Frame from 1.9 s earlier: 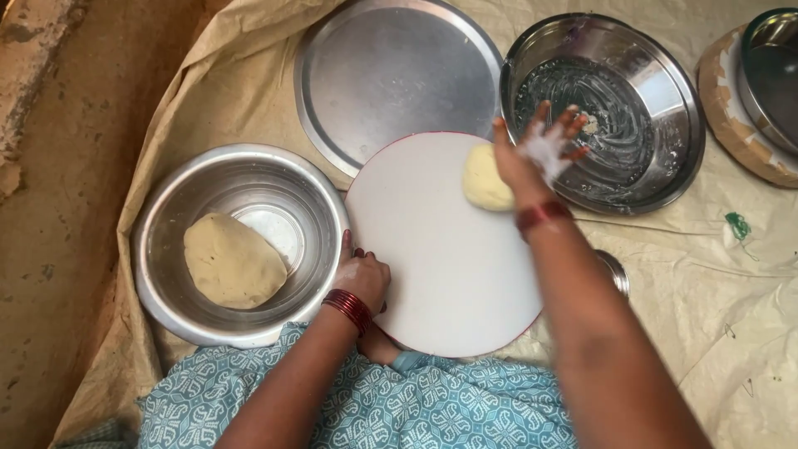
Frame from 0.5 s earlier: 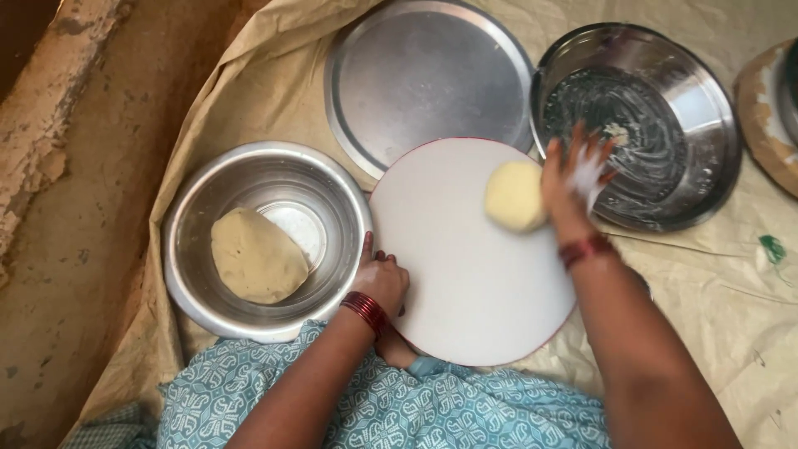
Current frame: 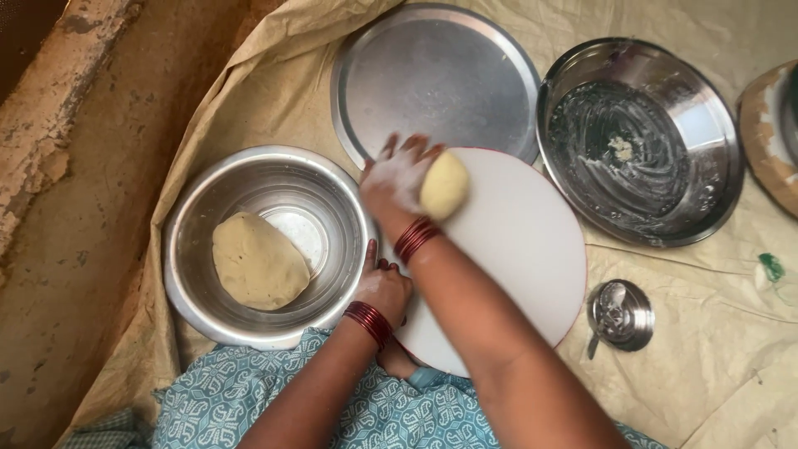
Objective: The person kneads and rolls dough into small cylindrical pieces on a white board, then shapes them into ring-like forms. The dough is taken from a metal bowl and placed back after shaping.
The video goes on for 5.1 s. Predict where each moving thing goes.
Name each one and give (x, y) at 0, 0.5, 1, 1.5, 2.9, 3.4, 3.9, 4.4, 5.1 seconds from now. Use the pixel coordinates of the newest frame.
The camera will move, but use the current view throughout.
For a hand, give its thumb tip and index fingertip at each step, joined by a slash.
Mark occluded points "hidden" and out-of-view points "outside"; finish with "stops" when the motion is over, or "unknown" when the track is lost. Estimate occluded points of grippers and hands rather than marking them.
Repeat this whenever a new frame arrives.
pale yellow dough piece: (441, 185) (516, 197) (489, 252) (501, 303) (497, 237) (474, 243) (468, 293) (478, 201) (468, 275)
left hand: (395, 316)/(395, 279) (397, 306)/(398, 277) (399, 315)/(396, 277) (395, 313)/(393, 276) (397, 301)/(398, 277) (393, 302)/(395, 275) (399, 301)/(395, 276) (395, 298)/(397, 290) (424, 245)/(418, 229)
right hand: (360, 157)/(391, 127) (531, 154)/(556, 137) (527, 205)/(520, 196) (461, 360)/(450, 311) (469, 196)/(467, 201) (508, 171)/(496, 154) (440, 340)/(456, 288) (470, 123)/(512, 85) (508, 252)/(518, 220)

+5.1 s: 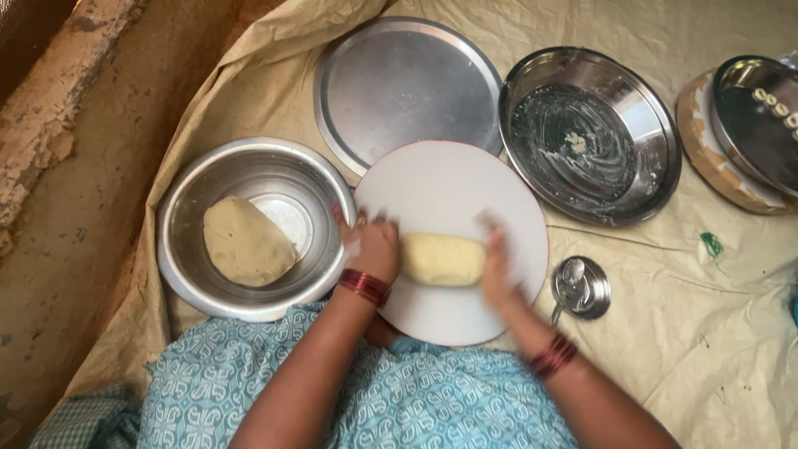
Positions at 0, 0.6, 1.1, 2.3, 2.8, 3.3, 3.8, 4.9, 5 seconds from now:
pale yellow dough piece: (443, 259) (444, 254) (446, 240) (448, 227) (427, 269) (443, 205) (437, 247) (446, 225) (448, 231)
left hand: (401, 232)/(396, 219) (454, 255)/(444, 214) (462, 186)/(429, 150) (456, 185)/(438, 147) (438, 331)/(432, 269) (455, 140)/(423, 106) (446, 274)/(429, 218) (449, 193)/(424, 157) (457, 239)/(439, 189)
right hand: (478, 236)/(488, 208) (451, 237)/(461, 212) (442, 176)/(467, 142) (486, 173)/(488, 155) (427, 314)/(440, 265) (447, 133)/(485, 104) (428, 262)/(435, 219) (461, 191)/(467, 169) (455, 226)/(466, 196)

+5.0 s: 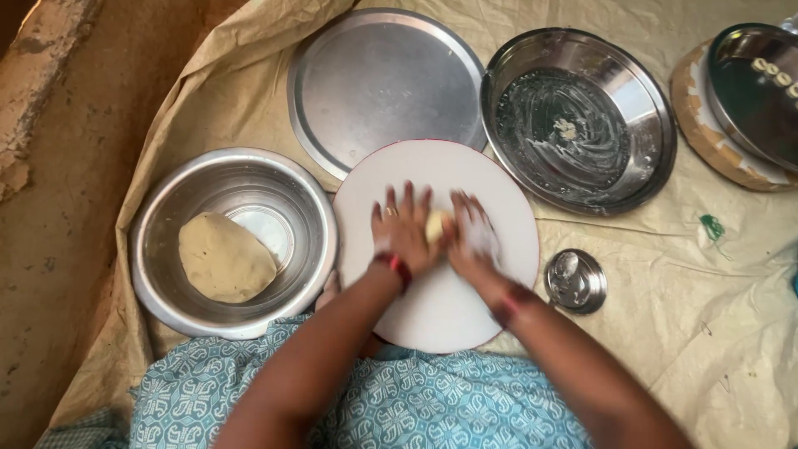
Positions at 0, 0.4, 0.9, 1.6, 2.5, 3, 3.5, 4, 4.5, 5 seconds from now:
pale yellow dough piece: (435, 229) (429, 247) (434, 201) (432, 273) (435, 230) (432, 252) (435, 243) (442, 225) (433, 273) (440, 290)
left hand: (445, 237)/(424, 187) (455, 289)/(437, 232) (442, 146)/(401, 117) (435, 339)/(428, 273) (426, 254)/(424, 208) (438, 257)/(420, 214) (450, 245)/(423, 212) (445, 166)/(413, 139) (448, 321)/(436, 255) (446, 297)/(422, 258)
right hand: (442, 224)/(453, 192) (438, 268)/(453, 225) (423, 143)/(451, 113) (461, 298)/(452, 270) (452, 252)/(458, 215) (443, 238)/(444, 203) (440, 240)/(442, 214) (440, 162)/(453, 131) (436, 296)/(444, 250) (451, 289)/(455, 266)

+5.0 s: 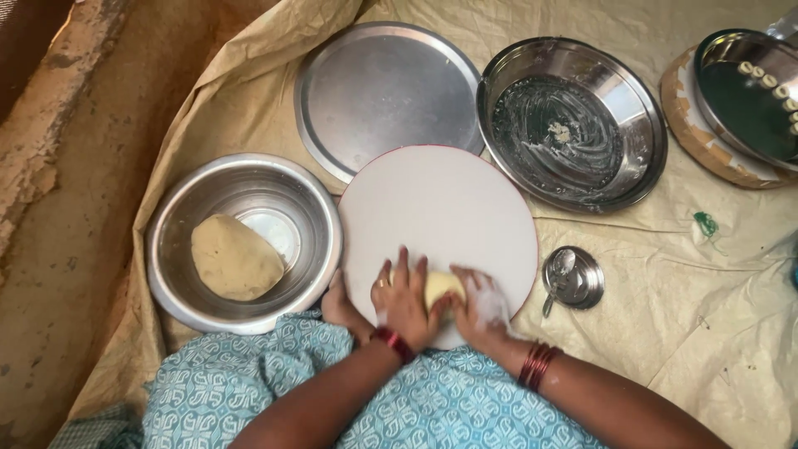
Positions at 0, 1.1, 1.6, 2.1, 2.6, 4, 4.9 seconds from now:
pale yellow dough piece: (440, 291) (437, 257) (438, 242) (443, 234) (437, 269) (432, 239) (441, 237)
left hand: (445, 297)/(422, 260) (443, 279)/(434, 229) (454, 210)/(424, 181) (448, 182)/(421, 152) (448, 316)/(433, 257) (418, 202)/(403, 171) (446, 190)/(419, 163)
right hand: (451, 290)/(454, 267) (444, 260)/(443, 227) (436, 199)/(457, 162) (432, 179)/(447, 145) (436, 286)/(438, 245) (532, 174)/(506, 157) (440, 187)/(459, 155)

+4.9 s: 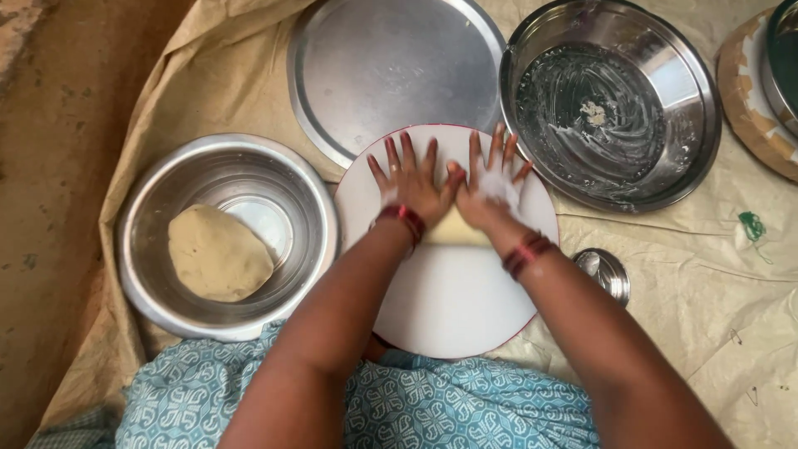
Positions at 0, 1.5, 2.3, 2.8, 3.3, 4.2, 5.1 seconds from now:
pale yellow dough piece: (450, 226) (443, 293) (453, 276) (449, 260) (449, 237) (456, 295) (448, 279)
left hand: (459, 175)/(430, 142) (443, 291)/(427, 255) (441, 231)/(415, 188) (458, 270)/(439, 216) (460, 188)/(431, 143) (451, 301)/(441, 219) (443, 284)/(439, 239)
right hand: (452, 169)/(475, 133) (455, 272)/(456, 259) (521, 182)/(519, 159) (454, 245)/(458, 212) (445, 172)/(455, 148) (474, 268)/(500, 205) (445, 282)/(463, 242)

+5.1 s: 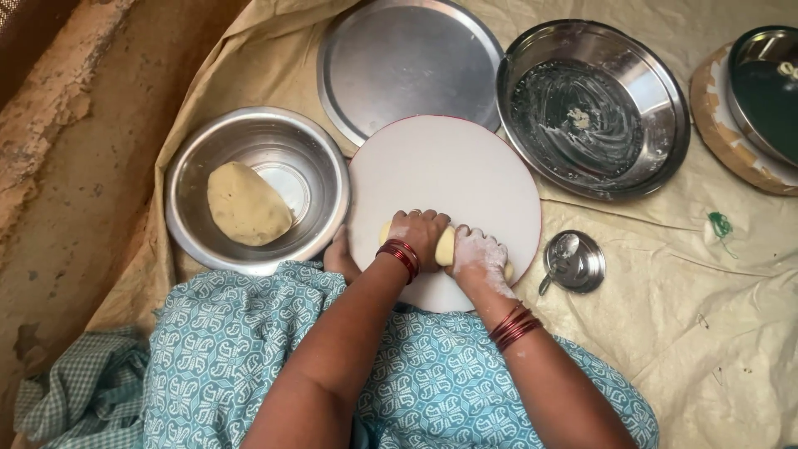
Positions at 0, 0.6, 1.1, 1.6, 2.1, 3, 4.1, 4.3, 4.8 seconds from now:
pale yellow dough piece: (445, 248) (510, 287) (489, 220) (477, 225) (477, 225) (477, 225) (458, 217) (460, 168) (451, 203)
pale yellow dough piece: hidden (424, 237) (421, 239) (324, 164) (293, 176) stops
left hand: (442, 266)/(442, 226) (440, 260)/(437, 222) (441, 264)/(439, 223) (341, 139)/(306, 146) (263, 133)/(253, 140) (408, 241)/(394, 214) (418, 297)/(422, 232) stops
right hand: (444, 269)/(463, 233) (485, 267)/(490, 263) (521, 185)/(520, 182) (521, 199)/(530, 188) (513, 204)/(526, 194) (518, 213)/(518, 212) (432, 236)/(445, 197) (452, 129)/(487, 101) (451, 233)/(462, 192)

